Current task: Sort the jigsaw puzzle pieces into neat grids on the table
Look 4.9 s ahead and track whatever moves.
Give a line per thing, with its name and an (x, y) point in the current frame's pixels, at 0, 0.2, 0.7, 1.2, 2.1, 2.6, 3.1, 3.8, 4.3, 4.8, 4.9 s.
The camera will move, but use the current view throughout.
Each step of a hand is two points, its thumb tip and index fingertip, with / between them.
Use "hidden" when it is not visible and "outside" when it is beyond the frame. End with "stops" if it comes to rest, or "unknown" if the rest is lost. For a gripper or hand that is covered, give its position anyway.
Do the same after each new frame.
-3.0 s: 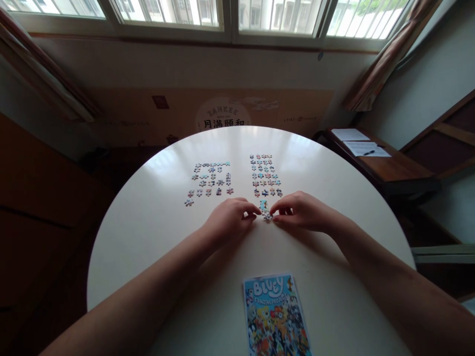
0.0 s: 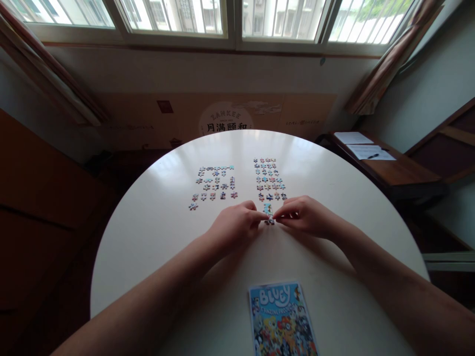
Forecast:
left hand: (260, 223)/(271, 221) (263, 225)/(272, 222) (266, 225)/(273, 221) (266, 227)/(272, 223) (262, 228)/(269, 227) (263, 229)/(270, 228) (228, 193)/(234, 189) (221, 191)/(224, 187) (222, 187)/(225, 186) (212, 179)/(219, 177) (215, 183)/(222, 182)
right hand: (279, 221)/(273, 223) (279, 224)/(273, 226) (279, 222)/(272, 222) (278, 222)/(270, 224) (278, 224)/(271, 226) (278, 224)/(271, 226) (279, 224)/(271, 226) (279, 223)/(271, 226) (278, 217)/(271, 220) (296, 192)/(287, 190) (297, 191)/(288, 188)

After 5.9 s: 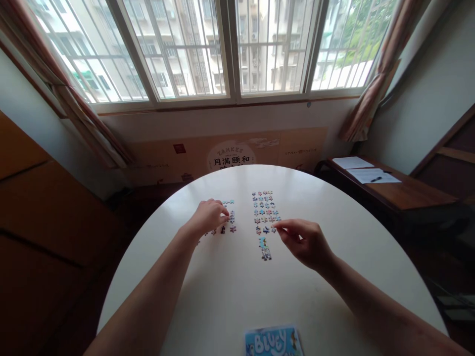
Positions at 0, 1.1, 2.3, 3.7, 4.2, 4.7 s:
dark blue and white jigsaw piece: hidden (242, 213) (260, 257) (264, 266) (271, 267) (269, 264)
left hand: (227, 217)/(229, 218) (242, 213)/(245, 215) (259, 252)/(264, 252) (264, 262)/(268, 257) (256, 263)/(266, 262) (260, 262)/(268, 260)
right hand: (281, 231)/(275, 230) (280, 229)/(275, 228) (284, 223)/(278, 220) (271, 271)/(268, 275) (277, 268)/(274, 271) (276, 266)/(272, 266)

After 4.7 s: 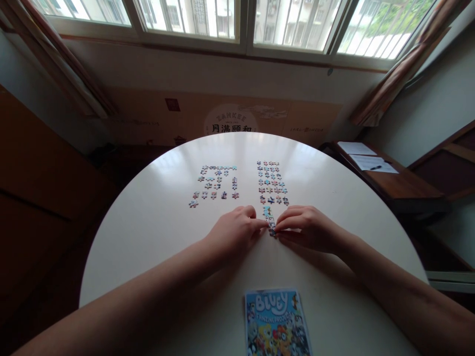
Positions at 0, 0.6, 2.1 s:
right hand: (280, 236)/(276, 236) (280, 235)/(274, 235) (285, 224)/(281, 226)

